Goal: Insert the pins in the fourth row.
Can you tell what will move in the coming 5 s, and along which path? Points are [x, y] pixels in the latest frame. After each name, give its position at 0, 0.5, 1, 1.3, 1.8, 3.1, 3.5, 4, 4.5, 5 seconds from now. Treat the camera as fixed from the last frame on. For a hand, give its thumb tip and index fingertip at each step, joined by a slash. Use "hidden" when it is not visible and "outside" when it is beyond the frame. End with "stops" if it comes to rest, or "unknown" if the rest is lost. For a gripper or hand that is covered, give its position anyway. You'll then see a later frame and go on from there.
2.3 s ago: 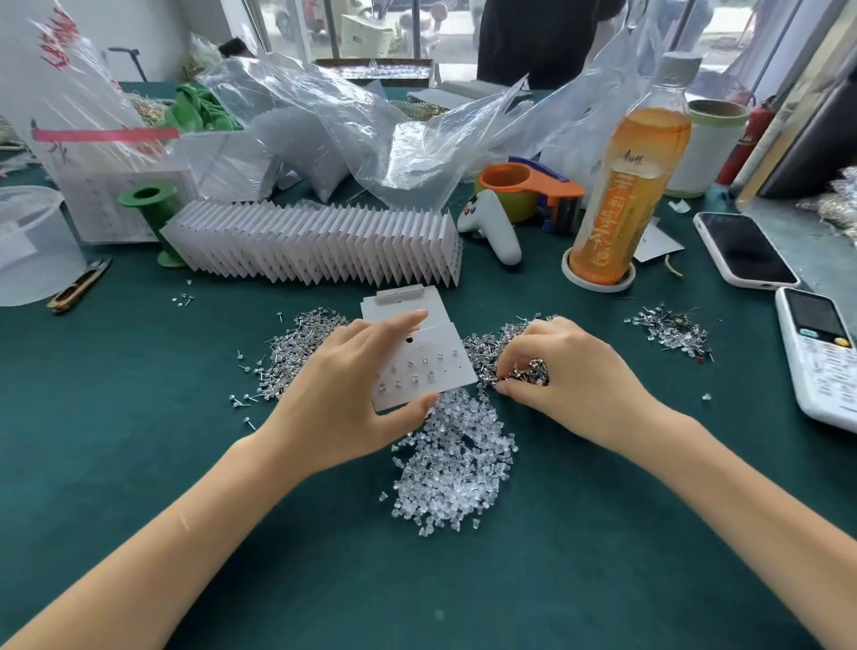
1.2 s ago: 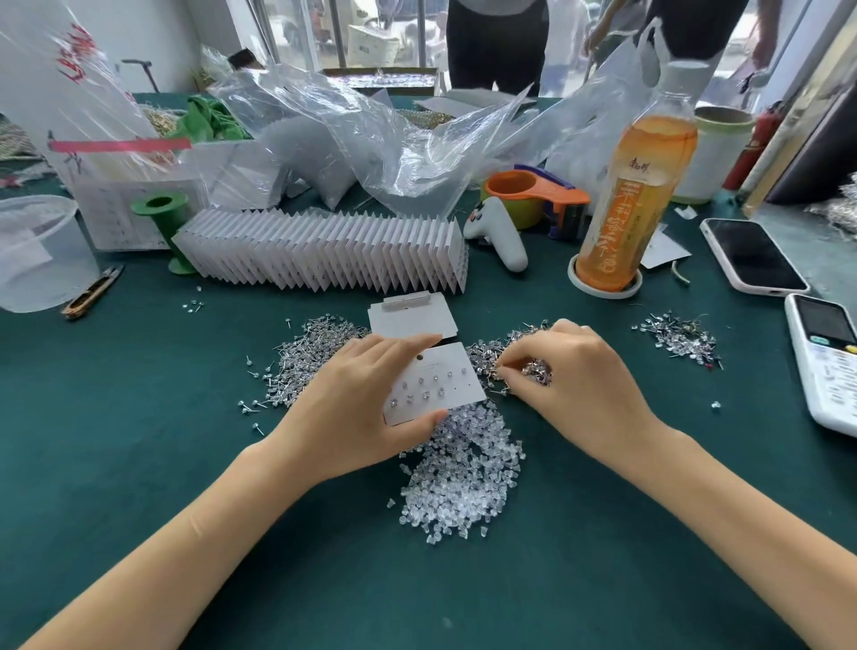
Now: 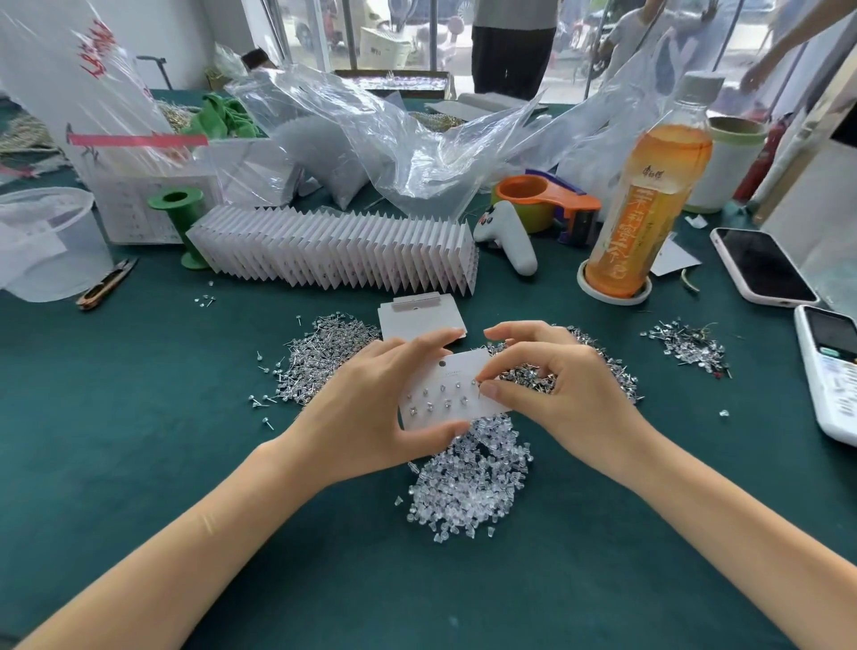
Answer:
left hand: [469, 430]/[462, 327] [467, 424]/[458, 322] [462, 419]/[452, 321] [458, 414]/[446, 320] [456, 413]/[445, 321] [462, 424]/[458, 328] [465, 426]/[459, 325] [466, 426]/[460, 325] [464, 421]/[453, 322] [466, 422]/[459, 324]
right hand: [480, 391]/[476, 383] [475, 397]/[473, 390] [520, 353]/[521, 355] [516, 386]/[521, 375] [526, 354]/[532, 354] [500, 386]/[506, 378] [501, 388]/[494, 371] [499, 395]/[494, 385] [500, 365]/[491, 352] [479, 386]/[475, 379]

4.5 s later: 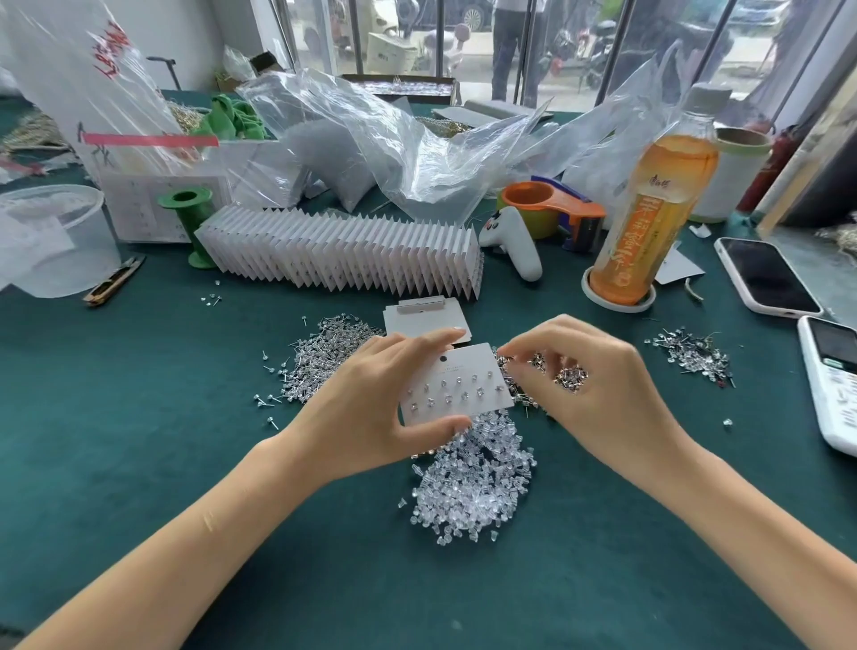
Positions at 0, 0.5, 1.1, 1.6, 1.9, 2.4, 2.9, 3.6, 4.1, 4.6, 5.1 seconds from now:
white earring card: [455, 385] [456, 388] [456, 391] [487, 342] [487, 340] [483, 346] [428, 443] [440, 451] [439, 453] [437, 458] [437, 463]
left hand: [469, 424]/[459, 325] [472, 425]/[466, 327] [471, 431]/[470, 332] [431, 396]/[434, 391] [436, 410]/[444, 408] [439, 413]/[443, 410] [435, 362]/[431, 364] [468, 421]/[466, 417] [462, 423]/[462, 423] [462, 428]/[465, 430] [465, 438]/[470, 439]
right hand: [506, 369]/[497, 356] [486, 390]/[480, 383] [479, 403]/[478, 383] [507, 362]/[515, 343] [508, 361]/[518, 340] [508, 361]/[516, 343] [479, 428]/[470, 430] [476, 432]/[463, 433] [478, 431]/[463, 435] stops

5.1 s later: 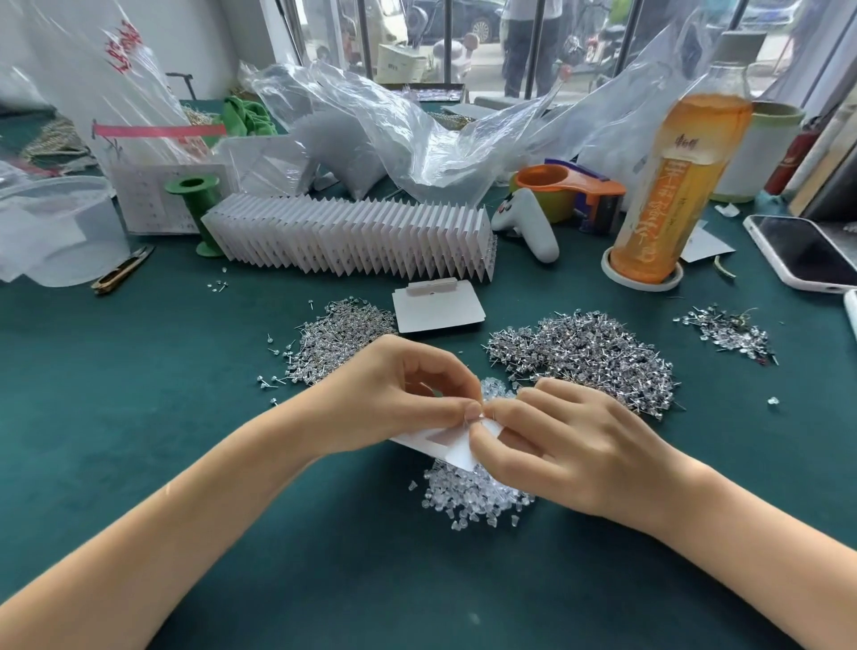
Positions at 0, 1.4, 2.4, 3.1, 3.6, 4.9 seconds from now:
white earring card: [450, 441] [449, 440] [478, 340] [472, 347] [446, 387] [431, 437]
left hand: [481, 414]/[487, 414] [479, 411]/[481, 412] [404, 377]/[398, 384] [418, 486]/[425, 479] [412, 347]/[414, 333] [485, 416]/[499, 401]
right hand: [493, 410]/[477, 414] [492, 409]/[479, 417] [523, 359]/[527, 340] [518, 363]/[519, 343] [506, 384]/[494, 380] [487, 416]/[471, 425]

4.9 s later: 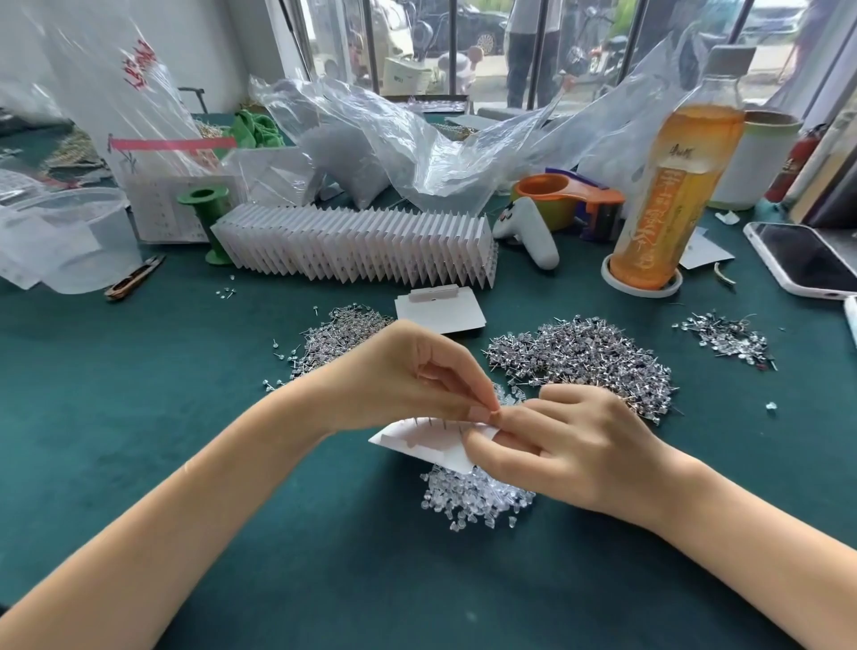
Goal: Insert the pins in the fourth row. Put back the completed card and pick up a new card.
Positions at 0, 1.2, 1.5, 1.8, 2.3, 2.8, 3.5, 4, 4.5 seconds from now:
white earring card: [431, 441] [430, 442] [431, 448] [432, 450] [434, 453] [433, 412] [488, 281] [499, 245] [494, 237]
left hand: [484, 420]/[497, 405] [485, 408]/[495, 397] [483, 416]/[495, 404] [483, 421]/[495, 410] [482, 427]/[497, 411] [488, 373]/[496, 366] [460, 294]/[452, 315] [496, 250]/[492, 271] [492, 244]/[481, 267]
right hand: [486, 420]/[470, 429] [486, 420]/[468, 431] [485, 422]/[468, 430] [485, 420]/[468, 434] [488, 417]/[467, 432] [492, 389]/[471, 398] [517, 277]/[510, 251] [513, 230]/[499, 215] [500, 240]/[494, 219]

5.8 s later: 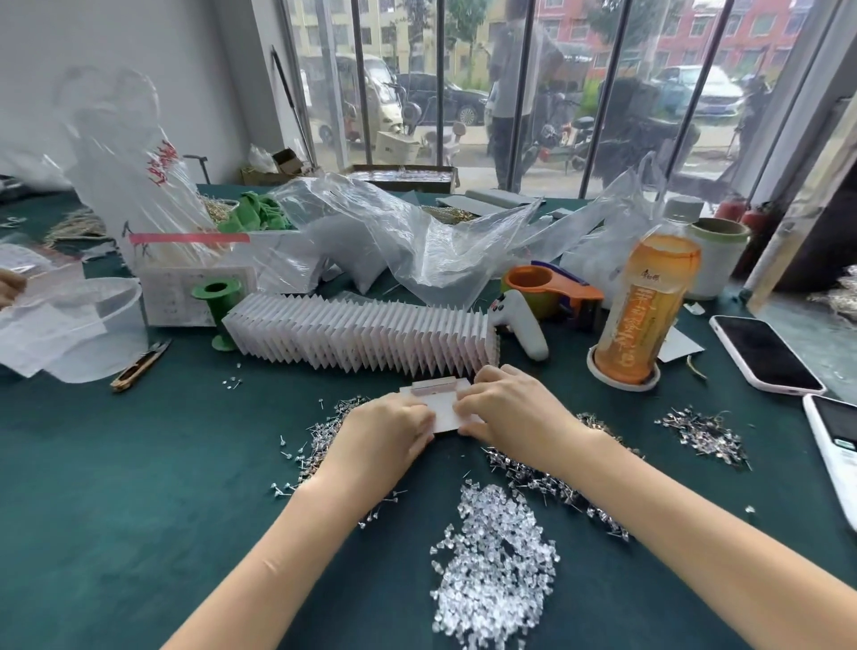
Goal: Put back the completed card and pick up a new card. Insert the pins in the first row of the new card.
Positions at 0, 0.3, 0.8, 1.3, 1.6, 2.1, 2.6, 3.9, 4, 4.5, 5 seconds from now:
white earring card: [443, 406] [440, 406] [416, 369] [387, 427] [340, 421] [331, 410] [334, 416] [342, 457] [339, 453] [330, 418] [340, 425]
small silver stud pin: hidden hidden hidden hidden hidden hidden [399, 448] [353, 444] [355, 441] [319, 422] [328, 429]
left hand: [439, 422]/[431, 420] [433, 412]/[431, 414] [396, 386]/[400, 381] [389, 462]/[383, 372] [355, 452]/[336, 371] [351, 444]/[320, 361] [359, 450]/[333, 368] [386, 482]/[364, 375] [387, 482]/[365, 374] [361, 450]/[325, 355] [367, 456]/[334, 363]
right hand: [451, 415]/[454, 411] [459, 407]/[457, 413] [451, 379]/[451, 378] [424, 387]/[411, 392] [406, 421]/[415, 423] [389, 450]/[400, 450] [402, 449]/[398, 454] [355, 443]/[348, 442] [355, 445]/[351, 437] [394, 480]/[407, 479] [395, 490]/[388, 494]

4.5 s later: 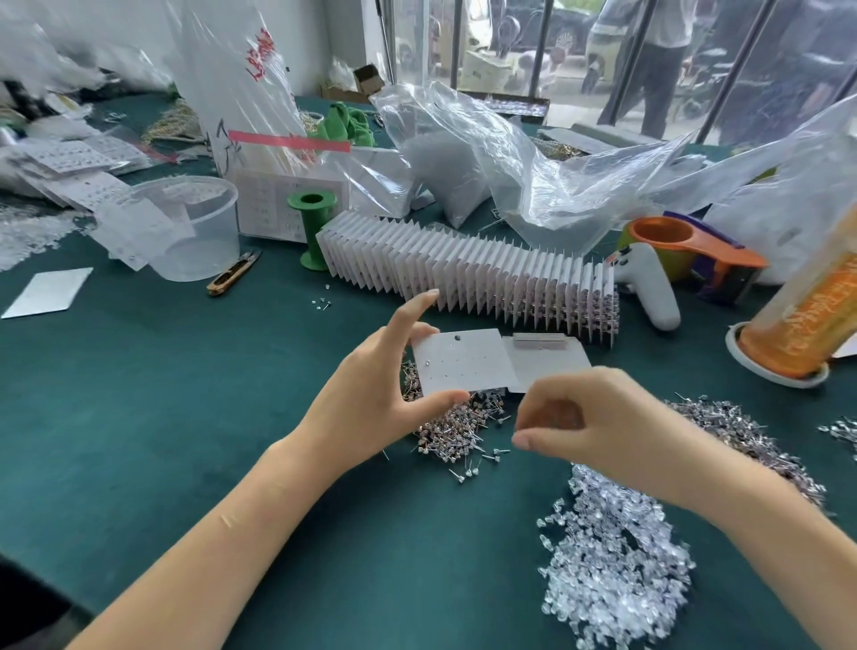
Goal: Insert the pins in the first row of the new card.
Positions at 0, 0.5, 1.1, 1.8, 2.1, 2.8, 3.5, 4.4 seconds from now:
white earring card: [465, 362] [469, 371] [501, 411] [503, 412] [503, 411] [517, 412] [567, 431] [632, 544]
small silver stud pin: [427, 362] [433, 371] [470, 399] [470, 399] [469, 400] [473, 404] hidden hidden
small silver stud pin: hidden [495, 452] [480, 386] [482, 388] [484, 387] [491, 404] hidden hidden
left hand: [472, 401]/[440, 287] [473, 407]/[447, 298] [509, 444]/[491, 313] [510, 445]/[490, 312] [507, 444]/[489, 309] [512, 451]/[497, 315] [554, 476]/[541, 335] [534, 518]/[544, 520]
right hand: [506, 440]/[520, 442] [498, 448]/[493, 453] [480, 391]/[477, 384] [486, 393]/[481, 386] [486, 392]/[482, 385] [498, 378]/[492, 348] [525, 413]/[553, 414] [613, 526]/[682, 533]

